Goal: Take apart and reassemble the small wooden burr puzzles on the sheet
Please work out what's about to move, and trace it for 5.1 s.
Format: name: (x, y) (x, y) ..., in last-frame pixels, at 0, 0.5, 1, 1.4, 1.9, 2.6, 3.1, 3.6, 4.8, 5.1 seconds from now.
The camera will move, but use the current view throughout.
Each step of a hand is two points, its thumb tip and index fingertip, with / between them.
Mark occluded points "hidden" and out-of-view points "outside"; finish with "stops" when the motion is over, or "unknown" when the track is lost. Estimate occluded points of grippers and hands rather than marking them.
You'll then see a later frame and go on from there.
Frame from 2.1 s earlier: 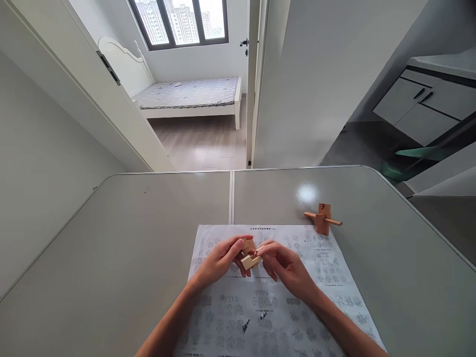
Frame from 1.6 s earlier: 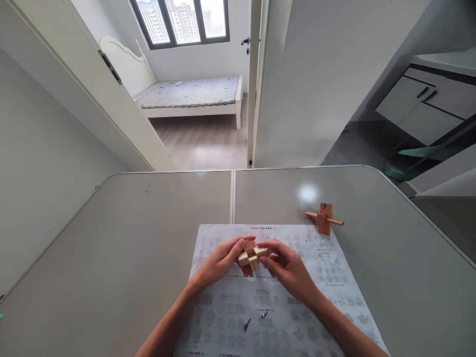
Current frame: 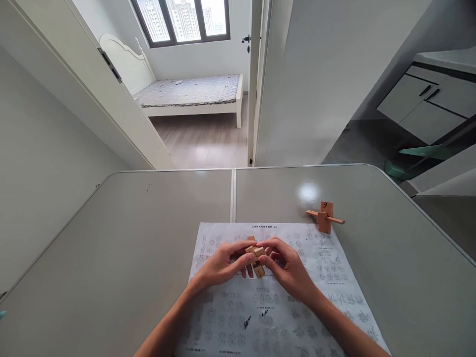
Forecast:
light wooden burr puzzle: (254, 256) (255, 256) (255, 257) (256, 255) (244, 237) (240, 231) (239, 231) (240, 232) (251, 248) (251, 246)
light wooden notched puzzle piece: hidden hidden hidden hidden (254, 250) (254, 250) (258, 243) (269, 237) (262, 249) (260, 244)
left hand: (255, 256)/(264, 249) (255, 257)/(265, 249) (255, 258)/(264, 248) (255, 257)/(263, 245) (254, 256)/(247, 228) (250, 248)/(242, 222) (249, 245)/(240, 222) (250, 248)/(243, 223) (262, 269)/(256, 237) (262, 266)/(254, 235)
right hand: (261, 257)/(257, 250) (261, 256)/(257, 250) (261, 256)/(257, 250) (262, 254)/(259, 250) (264, 249)/(265, 243) (254, 258)/(259, 246) (263, 249)/(261, 246) (268, 248)/(263, 239) (263, 256)/(258, 239) (268, 251)/(255, 237)

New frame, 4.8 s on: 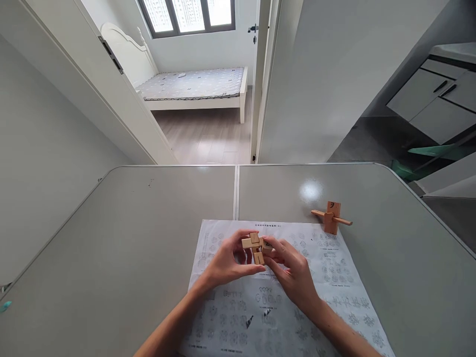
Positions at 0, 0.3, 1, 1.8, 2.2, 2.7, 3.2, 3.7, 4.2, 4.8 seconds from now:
light wooden burr puzzle: (254, 247) (254, 245) (259, 250) (262, 263) (292, 227) (307, 219) (306, 214) stops
left hand: (266, 269)/(259, 236) (265, 266)/(258, 234) (266, 273)/(265, 238) (264, 271)/(268, 247) (259, 256)/(263, 234) (259, 251)/(262, 245) (257, 250)/(261, 248) (257, 248)/(261, 250) stops
right hand: (267, 255)/(261, 237) (272, 251)/(259, 235) (269, 251)/(263, 242) (271, 249)/(274, 266) (295, 225)/(293, 246) (301, 221)/(302, 221) (291, 227)/(286, 230) (265, 252)/(264, 257) (263, 257)/(260, 260) (259, 257)/(260, 263)

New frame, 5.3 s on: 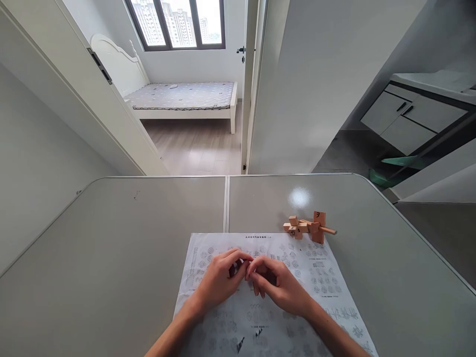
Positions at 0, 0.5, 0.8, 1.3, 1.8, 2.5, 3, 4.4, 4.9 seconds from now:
right hand: (252, 274)/(251, 279) (252, 273)/(251, 278) (252, 273)/(252, 278) (252, 273)/(252, 278) (252, 273)/(252, 278) (252, 273)/(252, 278) (254, 273)/(252, 277) (298, 232)/(302, 257) (301, 231)/(305, 258)

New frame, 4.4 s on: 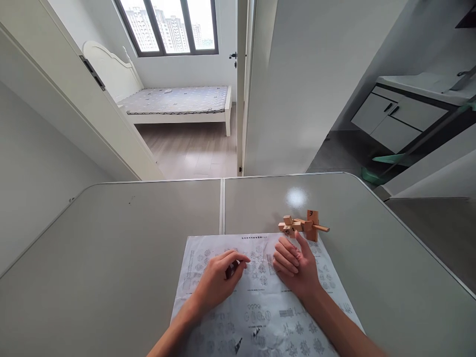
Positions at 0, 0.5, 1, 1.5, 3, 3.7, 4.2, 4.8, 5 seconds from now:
reddish wooden plank with notched slot: (309, 229) (309, 229) (309, 229) (309, 229) (309, 229) (305, 222) stops
reddish wooden notched plank marked 3: (312, 223) (312, 223) (312, 223) (312, 223) (312, 223) (309, 216) (308, 215) stops
reddish wooden slotted plank: (312, 225) (312, 225) (312, 225) (312, 225) (312, 225) (308, 221) (308, 217) stops
right hand: (293, 231)/(297, 256) (295, 230)/(300, 257) (287, 238)/(299, 257) (287, 245)/(299, 257) (328, 223)/(327, 246) (323, 222)/(324, 244) (333, 222)/(334, 235) (314, 219)/(307, 228) (313, 221)/(301, 221)

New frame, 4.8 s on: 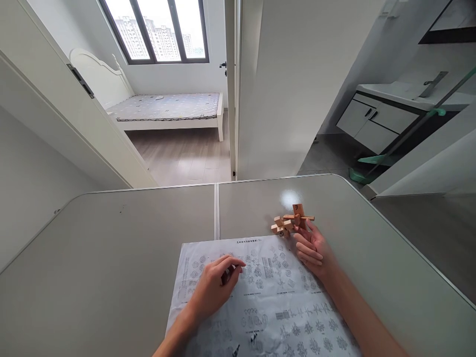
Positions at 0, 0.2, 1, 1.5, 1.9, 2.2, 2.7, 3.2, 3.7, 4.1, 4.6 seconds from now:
reddish wooden plank with notched slot: (297, 221) (297, 221) (294, 226) (255, 264) (242, 279) (247, 282) (247, 278) (252, 262) (244, 270) (239, 274) (236, 278)
reddish wooden notched plank marked 3: (299, 215) (299, 215) (296, 224) (256, 263) (242, 280) (240, 278) (237, 278) (244, 264) (244, 259) (245, 257) (251, 248)
reddish wooden slotted plank: (299, 218) (300, 216) (295, 223) (256, 263) (242, 280) (243, 275) (244, 275) (248, 267) (247, 264) (248, 260) (252, 253)
left hand: (238, 268)/(244, 271) (238, 268)/(244, 271) (238, 268)/(245, 271) (247, 290)/(239, 249) (246, 305)/(243, 253) (244, 294)/(242, 250) (254, 298)/(243, 252) (249, 294)/(243, 265) (242, 285)/(234, 274) (238, 280)/(231, 277) (235, 278)/(229, 276)
right hand: (306, 221)/(300, 230) (305, 222)/(294, 223) (284, 237)/(291, 257) (261, 270)/(263, 282) (248, 285)/(254, 292) (256, 271)/(253, 281) (250, 267)/(253, 281) (256, 269)/(253, 284) (254, 269)/(246, 280) (254, 268)/(246, 278) (259, 258)/(255, 271)

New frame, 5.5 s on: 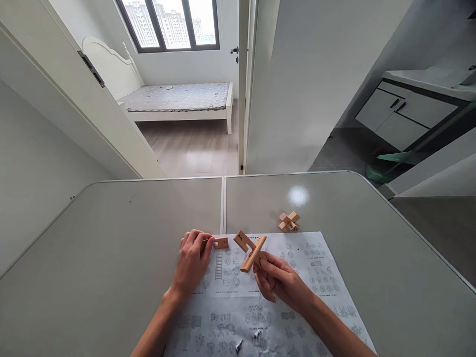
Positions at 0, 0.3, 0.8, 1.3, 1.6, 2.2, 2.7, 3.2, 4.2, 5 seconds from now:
reddish wooden notched plank marked 3: (251, 249) (248, 252) (243, 265) (245, 265) (245, 264) (244, 264) (244, 263) (244, 263) (239, 260) (231, 258)
reddish wooden slotted plank: (254, 254) (252, 256) (245, 271) (247, 273) (252, 274) (254, 276) (255, 275) (261, 277) (268, 263) (249, 270)
left hand: (212, 239)/(213, 243) (209, 240)/(210, 243) (230, 254)/(238, 260) (232, 254)/(240, 260) (233, 253)/(239, 262) (234, 254)/(239, 262) (235, 254)/(240, 264) (235, 254)/(237, 264) (237, 257)/(237, 263) (230, 257)/(232, 253)
right hand: (261, 260)/(255, 272) (259, 263)/(255, 277) (256, 280)/(247, 274) (255, 287)/(250, 259) (254, 284)/(256, 268) (255, 285)/(257, 268) (256, 286)/(257, 267) (258, 277)/(264, 271) (268, 253)/(261, 251) (250, 265)/(252, 256)

